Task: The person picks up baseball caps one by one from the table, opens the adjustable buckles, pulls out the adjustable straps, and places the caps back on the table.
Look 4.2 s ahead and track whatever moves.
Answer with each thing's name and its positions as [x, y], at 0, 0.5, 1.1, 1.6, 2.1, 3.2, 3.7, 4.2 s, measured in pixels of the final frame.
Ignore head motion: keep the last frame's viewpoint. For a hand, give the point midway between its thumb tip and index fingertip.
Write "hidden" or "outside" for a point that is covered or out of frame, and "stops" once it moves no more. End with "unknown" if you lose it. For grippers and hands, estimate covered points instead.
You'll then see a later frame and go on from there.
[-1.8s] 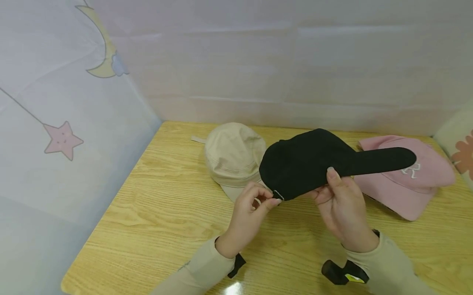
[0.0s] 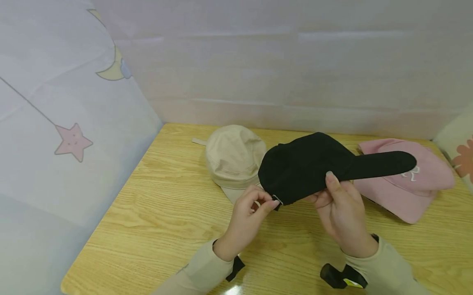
black baseball cap: [316, 166] [315, 165] [317, 165] [316, 166] [317, 166] [316, 166] [302, 169] [298, 180]
right hand: [329, 169] [325, 172] [332, 167] [328, 172] [330, 169] [334, 165] [327, 163] [320, 164]

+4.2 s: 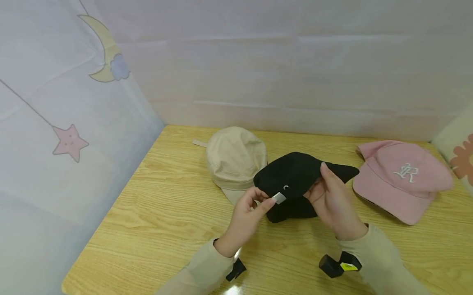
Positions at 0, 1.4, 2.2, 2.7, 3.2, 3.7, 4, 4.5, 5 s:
black baseball cap: [298, 180] [298, 179] [295, 178] [283, 182] [258, 178] [266, 178] [269, 182] [272, 179] [274, 180]
left hand: [277, 202] [287, 200] [285, 193] [269, 163] [264, 141] [268, 144] [273, 147] stops
right hand: [319, 164] [313, 166] [305, 159] [296, 154] [281, 167] [283, 149] [290, 149] [294, 147] [296, 146]

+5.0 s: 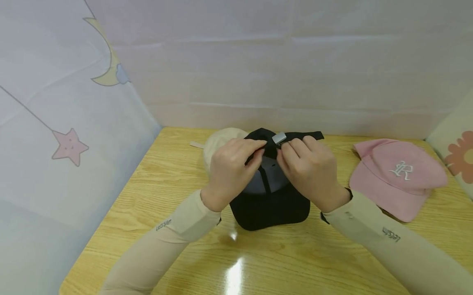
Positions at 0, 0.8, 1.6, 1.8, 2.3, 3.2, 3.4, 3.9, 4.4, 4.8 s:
right hand: [290, 147] [293, 149] [293, 146] [295, 145] [296, 146] [296, 147] [297, 147] [299, 146] [302, 147] [304, 147]

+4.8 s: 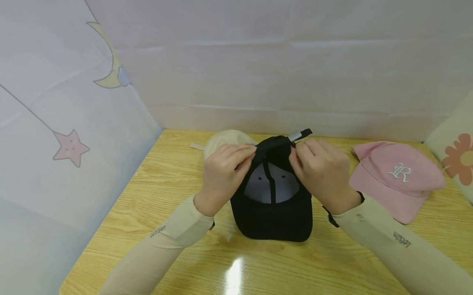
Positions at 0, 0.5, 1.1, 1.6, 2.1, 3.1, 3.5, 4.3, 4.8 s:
left hand: [260, 151] [259, 151] [254, 152] [255, 152] [254, 152] [250, 158] [262, 173] [241, 175] [242, 184]
right hand: [303, 149] [304, 148] [307, 147] [308, 147] [309, 147] [312, 146] [313, 144] [313, 146] [312, 150]

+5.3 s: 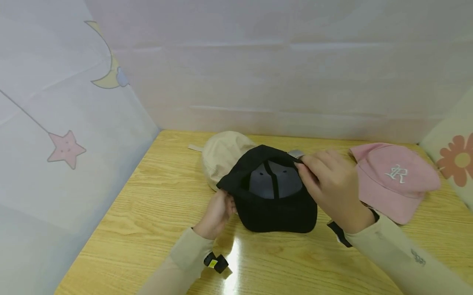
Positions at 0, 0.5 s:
black baseball cap: [272, 188] [264, 179]
left hand: [237, 188] [227, 184]

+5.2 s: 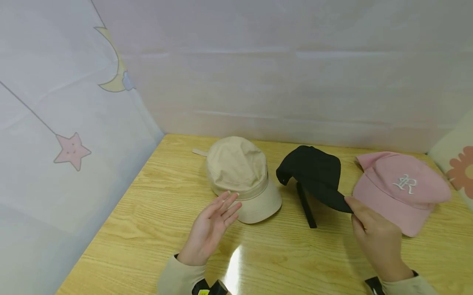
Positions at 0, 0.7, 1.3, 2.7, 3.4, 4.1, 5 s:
black baseball cap: [314, 175] [309, 185] stops
right hand: [359, 206] [335, 209] [327, 217] [324, 216] [324, 216] [378, 201] [388, 211]

